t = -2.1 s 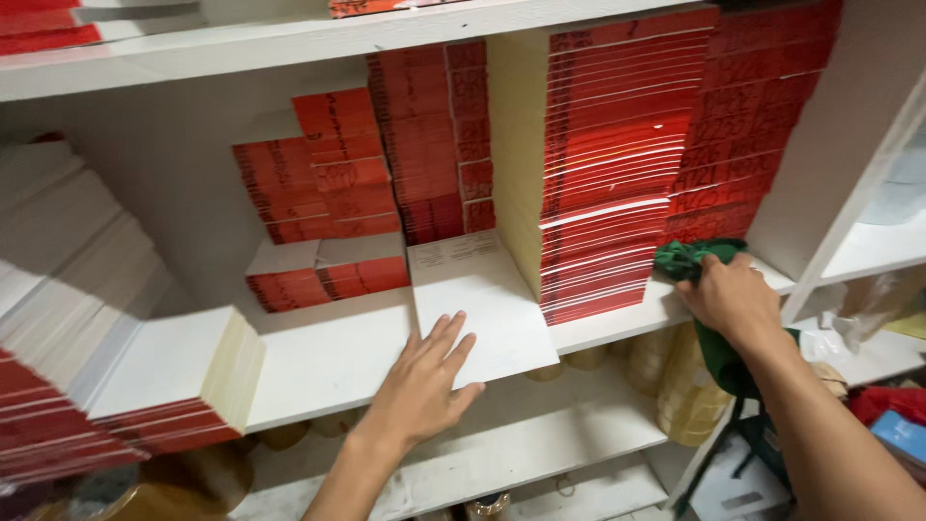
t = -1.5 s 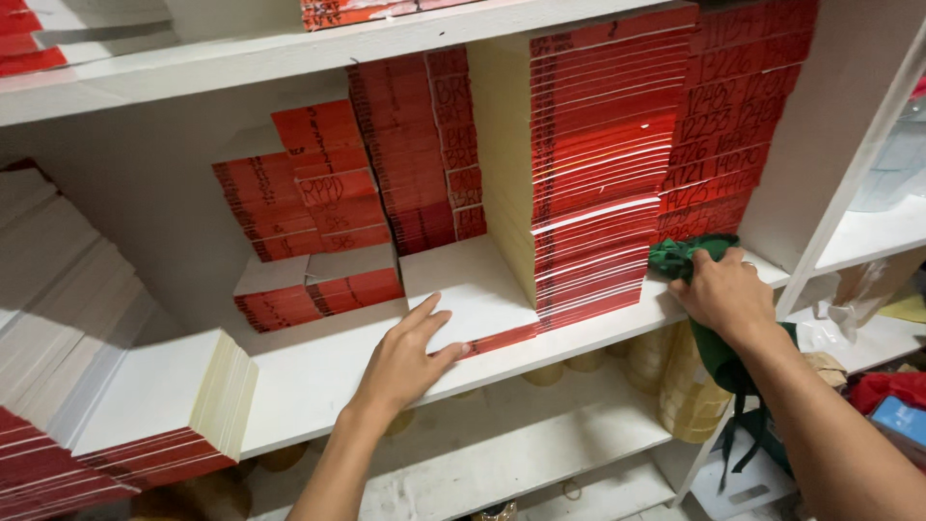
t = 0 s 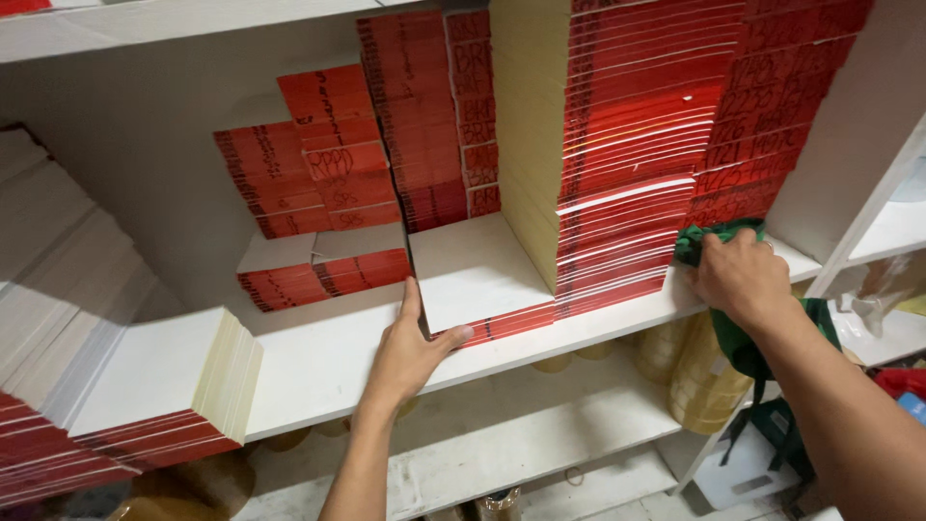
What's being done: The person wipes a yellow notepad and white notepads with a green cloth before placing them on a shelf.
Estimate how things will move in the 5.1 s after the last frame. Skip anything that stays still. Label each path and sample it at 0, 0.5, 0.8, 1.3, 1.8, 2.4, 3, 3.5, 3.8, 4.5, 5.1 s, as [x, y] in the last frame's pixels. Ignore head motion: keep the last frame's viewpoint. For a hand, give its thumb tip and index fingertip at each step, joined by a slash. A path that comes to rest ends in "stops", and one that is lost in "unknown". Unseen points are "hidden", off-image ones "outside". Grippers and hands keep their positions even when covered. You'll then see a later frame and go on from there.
left hand: [470, 327]/[406, 277] [472, 328]/[403, 277] [466, 329]/[408, 276] [458, 324]/[420, 282] [459, 332]/[423, 282] [465, 329]/[414, 277] [466, 329]/[417, 274] [478, 330]/[425, 275] [523, 329]/[516, 305] [433, 317]/[427, 298] [457, 338]/[416, 310]

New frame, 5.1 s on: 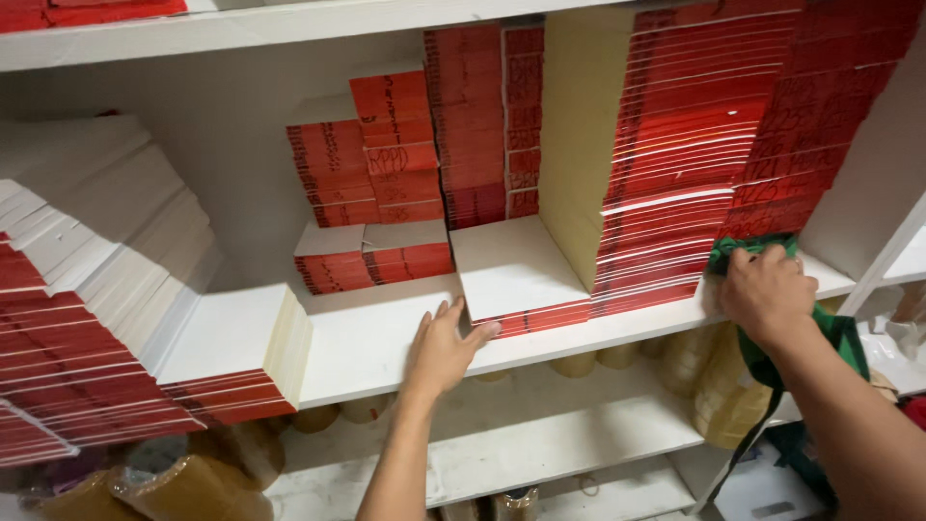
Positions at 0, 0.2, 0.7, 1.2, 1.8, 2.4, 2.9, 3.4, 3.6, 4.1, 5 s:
green cloth: [755, 287] [758, 283] [758, 286] [846, 469] outside outside outside outside outside outside outside
left hand: [498, 324]/[456, 299] [494, 320]/[462, 299] [488, 321]/[464, 298] [507, 337]/[461, 294] outside outside outside outside outside outside outside
right hand: [740, 275]/[746, 269] [739, 271]/[748, 265] [726, 280]/[752, 255] [824, 473]/[860, 422] outside outside outside outside outside outside outside

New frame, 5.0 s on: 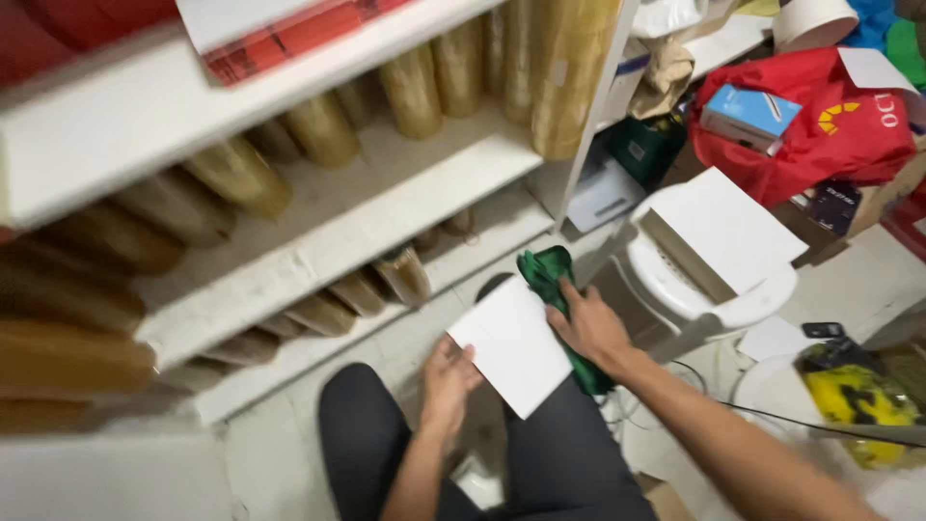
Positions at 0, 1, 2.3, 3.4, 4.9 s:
green cloth: [560, 304] [562, 306] [645, 298] [506, 343] [570, 304]
white notepad with yellow label: [517, 344] [524, 345] [551, 302] [549, 320] [511, 334]
left hand: [471, 346]/[466, 331] [456, 335]/[480, 329] [521, 304]/[523, 297] [486, 352]/[490, 343] [478, 341]/[477, 330]
right hand: [547, 307]/[561, 278] [555, 320]/[567, 285] [621, 295]/[648, 272] [502, 363]/[503, 327] [555, 306]/[571, 276]

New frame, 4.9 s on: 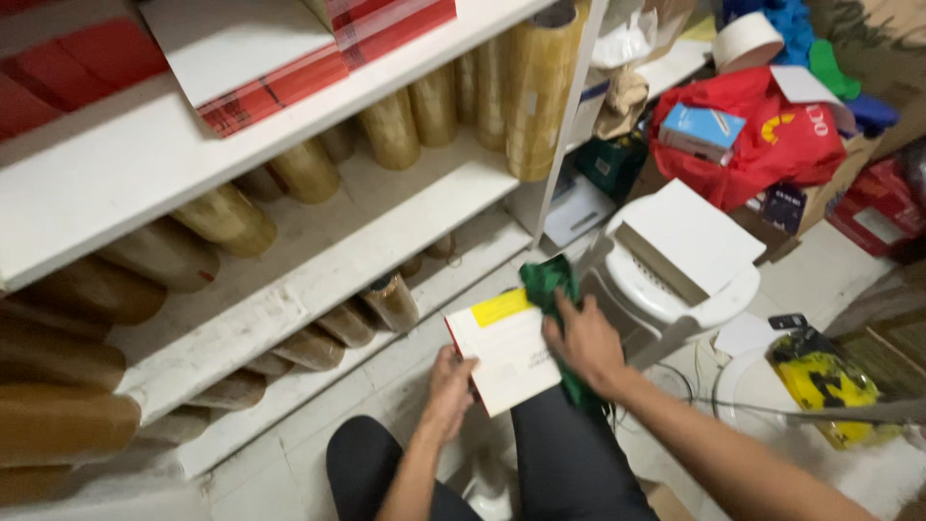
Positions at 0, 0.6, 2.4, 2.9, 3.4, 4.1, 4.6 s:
green cloth: [560, 316] [553, 305] hidden hidden [515, 299] [578, 322] [702, 346]
white notepad with yellow label: [509, 349] [487, 324] [216, 14] [213, 11] [217, 11] [237, 48] [237, 48]
left hand: [475, 359]/[472, 348] [448, 342]/[442, 308] [279, 85]/[245, 47] [229, 73]/[144, 49] [221, 70]/[136, 45] [372, 161]/[351, 141] [649, 264]/[651, 267]

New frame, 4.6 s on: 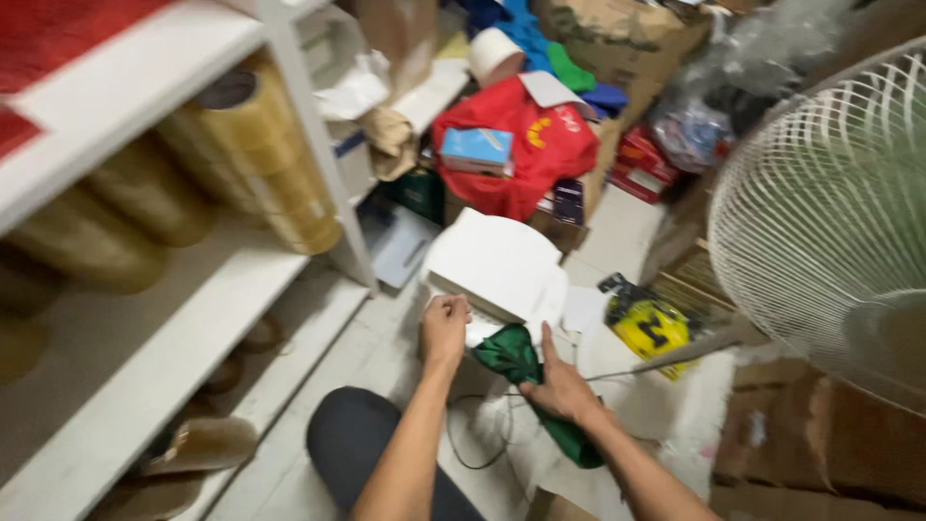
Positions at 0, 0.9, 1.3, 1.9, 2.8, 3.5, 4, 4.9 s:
green cloth: [528, 376] [535, 386] [557, 419] [356, 426] [334, 458] [376, 419] [329, 448] [315, 489]
yellow notepad with white back: [495, 262] [486, 257] [403, 355] [321, 514] [334, 504] [329, 493] [331, 499] [353, 473]
left hand: [461, 304]/[464, 306] [492, 296]/[482, 300] [355, 396]/[358, 375] outside/[274, 505] outside/[256, 504] [245, 520]/[256, 488] outside/[262, 504] [266, 503]/[268, 472]
right hand: [518, 390]/[545, 329] [511, 373]/[540, 321] [537, 396]/[552, 353] [348, 460]/[342, 403] [329, 476]/[331, 419] [349, 433]/[360, 382] [328, 478]/[329, 422] [323, 520]/[314, 458]

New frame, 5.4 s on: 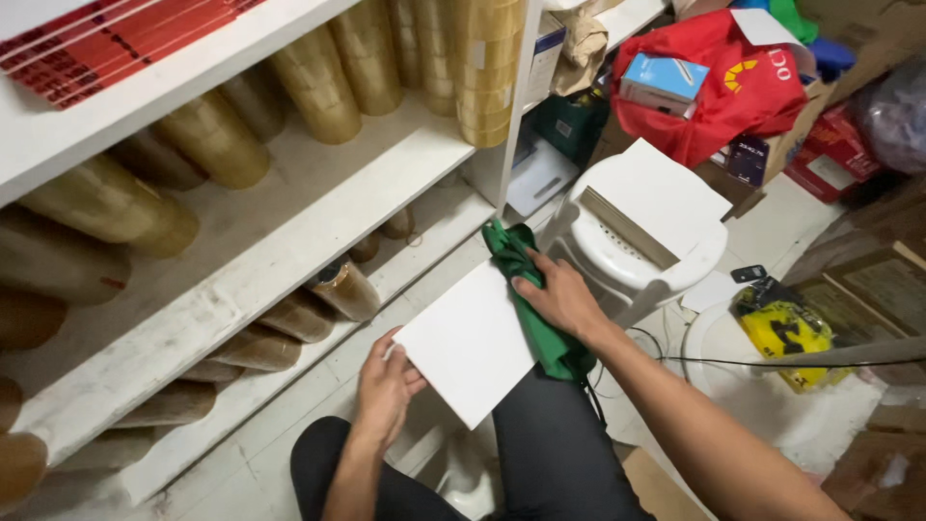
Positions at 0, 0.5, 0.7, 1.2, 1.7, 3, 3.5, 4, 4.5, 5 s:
green cloth: [532, 292] [509, 283] [532, 290] [587, 311] [679, 229] [474, 322] [463, 338] [483, 309] [515, 293] [528, 290]
yellow notepad with white back: [470, 342] [472, 350] [472, 346] [500, 337] [495, 300] [486, 319] [489, 316] [487, 322] [480, 341] [479, 337]
left hand: [402, 344]/[407, 326] [408, 360]/[408, 331] [422, 390]/[421, 340] [447, 360]/[460, 345] [458, 318]/[451, 298] [432, 358]/[442, 342] [437, 362]/[448, 347] [449, 360]/[455, 345] stops
right hand: [518, 278]/[528, 246] [497, 295]/[503, 254] [520, 279]/[529, 246] [578, 286]/[587, 267] [677, 219]/[692, 194] [476, 343]/[478, 300] [474, 362]/[467, 320] [483, 329]/[481, 290] [502, 299]/[506, 264] [514, 283]/[526, 255]

